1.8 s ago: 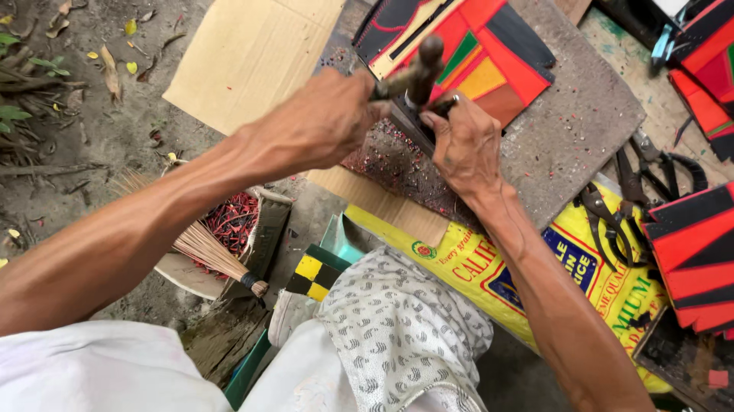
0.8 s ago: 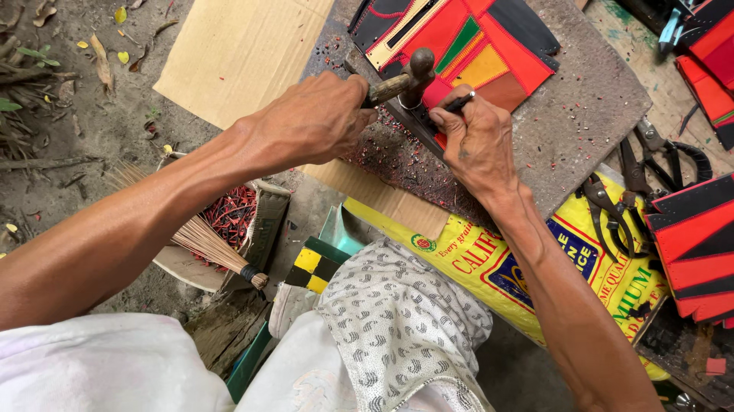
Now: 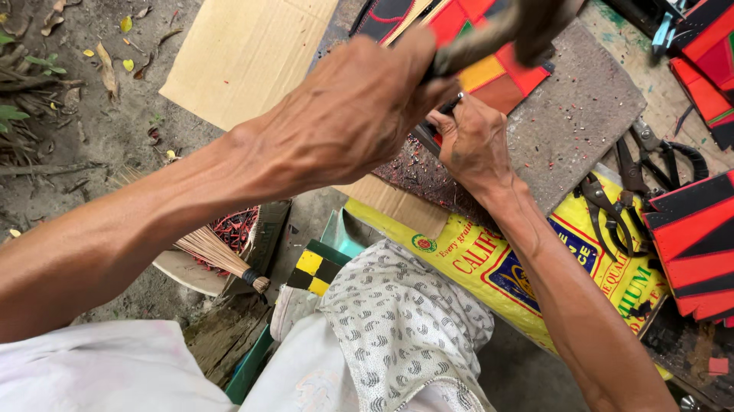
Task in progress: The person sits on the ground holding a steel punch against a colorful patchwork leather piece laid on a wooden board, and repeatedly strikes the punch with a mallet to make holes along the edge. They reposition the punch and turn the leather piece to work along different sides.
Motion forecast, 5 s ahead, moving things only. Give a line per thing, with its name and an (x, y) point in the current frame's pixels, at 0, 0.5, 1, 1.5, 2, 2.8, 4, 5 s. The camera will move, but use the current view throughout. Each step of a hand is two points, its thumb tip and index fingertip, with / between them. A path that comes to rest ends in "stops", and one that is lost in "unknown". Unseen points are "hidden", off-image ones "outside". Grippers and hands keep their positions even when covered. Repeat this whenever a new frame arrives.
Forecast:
ball-peen hammer with wooden handle: (468, 48) (456, 58) (394, 103) (393, 102) (393, 102) (394, 102) (402, 88) (483, 16)
dark steel hole punch: (451, 104) (441, 109) (465, 106) (464, 113) (463, 113) (478, 125) (466, 124) (455, 120)
left hand: (447, 86)/(408, 74) (448, 85)/(417, 67) (384, 123)/(353, 125) (384, 123)/(352, 122) (384, 122)/(351, 125) (382, 123)/(349, 123) (398, 108)/(362, 105) (478, 55)/(480, 48)
right hand: (431, 109)/(443, 113) (424, 113)/(435, 105) (446, 107)/(448, 116) (450, 112)/(450, 119) (447, 115)/(447, 122) (461, 120)/(456, 128) (448, 126)/(452, 133) (439, 125)/(448, 130)

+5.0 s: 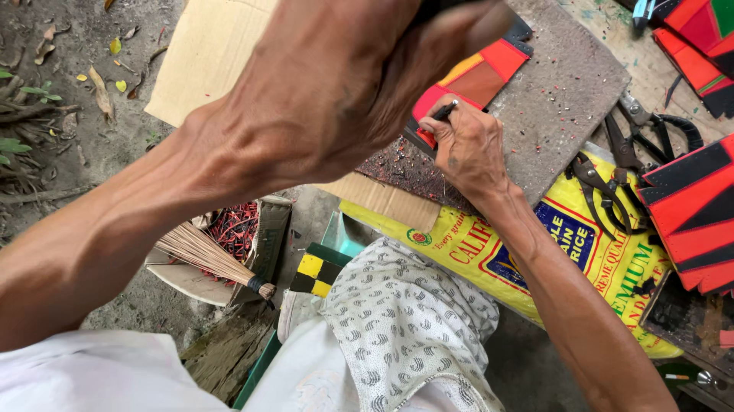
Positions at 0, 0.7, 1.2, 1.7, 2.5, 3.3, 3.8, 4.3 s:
ball-peen hammer with wooden handle: (442, 6) (387, 99) (386, 101) (457, 76) (438, 10) (380, 94) stops
dark steel hole punch: (442, 112) (461, 114) (457, 122) (452, 118) (445, 121) (471, 106) (454, 108) (447, 110)
left hand: (441, 45)/(444, 38) (377, 122)/(342, 127) (378, 124)/(348, 123) (441, 107)/(398, 93) (458, 44)/(458, 49) (374, 116)/(339, 123) stops
right hand: (426, 118)/(436, 122) (444, 112)/(447, 124) (441, 123)/(444, 132) (435, 120)/(440, 119) (430, 124)/(440, 128) (454, 104)/(452, 113) (439, 108)/(441, 113) (432, 113)/(435, 115)

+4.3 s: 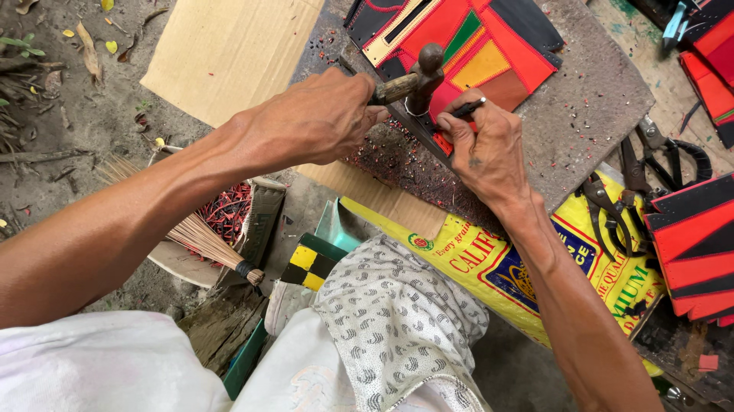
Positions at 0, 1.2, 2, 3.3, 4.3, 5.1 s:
ball-peen hammer with wooden handle: (393, 89) (473, 47) (421, 64) (361, 23) (389, 1) (377, 16)
dark steel hole punch: (462, 112) (452, 107) (443, 107) (579, 140) (597, 153) (633, 54)
colorful patchwork leather piece with cream strip: (461, 33) (461, 33) (461, 33) (466, 71) (486, 71) (493, 69)
left hand: (384, 114)/(345, 113) (450, 81)/(408, 69) (416, 91)/(377, 81) (376, 47)/(369, 45) (391, 38)/(370, 36) (380, 54)/(372, 57)
right hand: (446, 114)/(449, 116) (436, 110)/(442, 112) (433, 112)/(442, 110) (563, 130)/(546, 139) (576, 145)/(578, 136) (554, 76)/(626, 48)

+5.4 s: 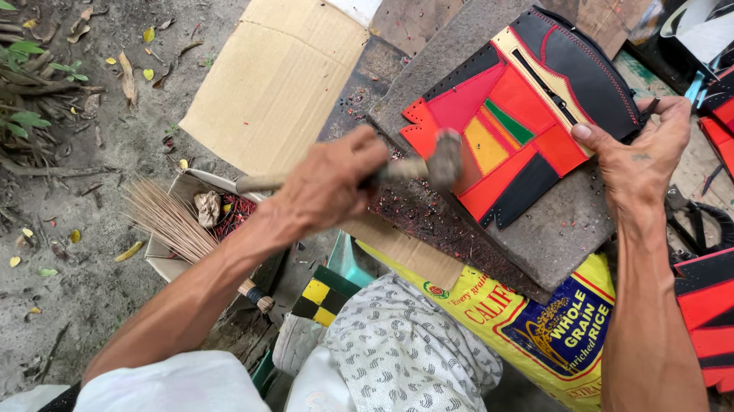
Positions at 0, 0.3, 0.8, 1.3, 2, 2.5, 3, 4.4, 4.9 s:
ball-peen hammer with wooden handle: (396, 171) (407, 221) (411, 226) (410, 205) (412, 203) (415, 203) (371, 178) (446, 80) (468, 12)
dark steel hole punch: (647, 112) (653, 111) (658, 112) (582, 114) (475, 118) (468, 116) (451, 116) (439, 109) (431, 106)
left hand: (371, 179)/(370, 166) (366, 223)/(372, 215) (372, 228)/(375, 224) (370, 214)/(373, 209) (372, 214)/(372, 208) (376, 212)/(374, 206) (336, 189)/(336, 189) (448, 98)/(416, 66) (429, 60)/(403, 47)
right hand: (577, 128)/(642, 109) (578, 130)/(645, 108) (577, 136)/(651, 111) (677, 102)/(647, 116) (458, 113)/(473, 118) (454, 110)/(454, 113) (438, 112)/(442, 121) (428, 107)/(435, 114) (416, 109)/(425, 114)

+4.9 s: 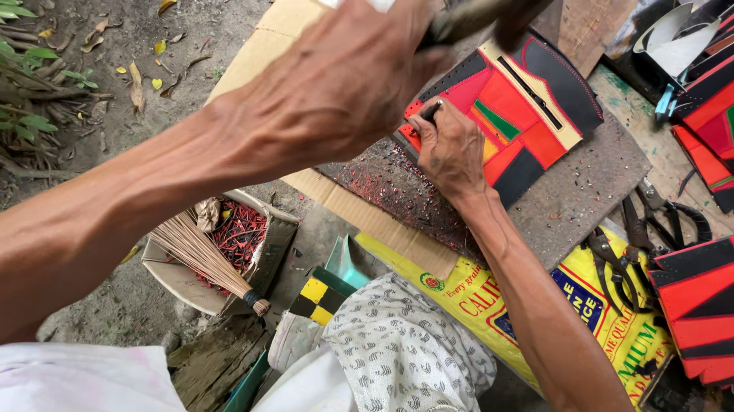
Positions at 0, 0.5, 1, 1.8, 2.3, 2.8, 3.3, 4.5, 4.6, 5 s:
ball-peen hammer with wooden handle: (461, 21) (415, 69) (413, 80) (447, 74) (454, 54) (438, 77) (428, 92) (434, 38) (435, 32) (428, 104)
dark steel hole punch: (428, 112) (431, 113) (444, 116) (441, 123) (438, 120) (439, 118) (442, 131) (443, 126) (444, 125) (442, 135)
left hand: (427, 61)/(404, 51) (396, 98)/(358, 95) (397, 109)/(351, 111) (423, 112)/(386, 104) (423, 88)/(405, 73) (416, 106)/(375, 111) (415, 119)/(372, 120) unknown
right hand: (414, 115)/(422, 120) (418, 115)/(426, 115) (432, 118)/(437, 122) (426, 123)/(434, 127) (423, 119)/(432, 125) (425, 125)/(437, 129) (436, 120)/(439, 114) (428, 127)/(439, 132) (429, 127)/(439, 129) (435, 124)/(443, 126)

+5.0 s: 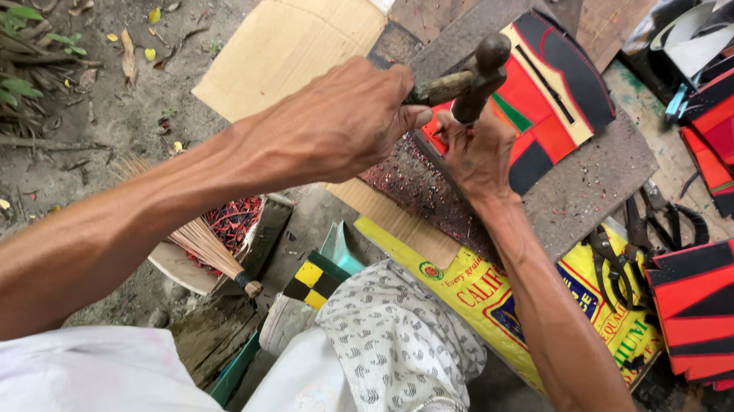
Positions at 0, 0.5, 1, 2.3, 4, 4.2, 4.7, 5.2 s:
ball-peen hammer with wooden handle: (442, 88) (435, 85) (464, 84) (452, 87) (471, 25) (450, 92) (411, 118) (412, 118)
dark steel hole punch: (448, 124) (468, 116) (461, 121) (468, 124) (456, 129) (452, 131) (477, 132) (480, 139)
left hand: (423, 113)/(381, 109) (418, 112)/(372, 111) (443, 104)/(407, 96) (431, 111)/(389, 106) (495, 45)/(485, 42) (431, 108)/(397, 102) (398, 137)/(366, 133) (398, 135)/(367, 133)
right hand: (443, 112)/(450, 115) (452, 113)/(451, 114) (443, 122)/(451, 127) (451, 124)/(457, 111) (441, 128)/(449, 135) (440, 127)/(449, 131) (461, 127)/(465, 139) (468, 132)/(467, 141)

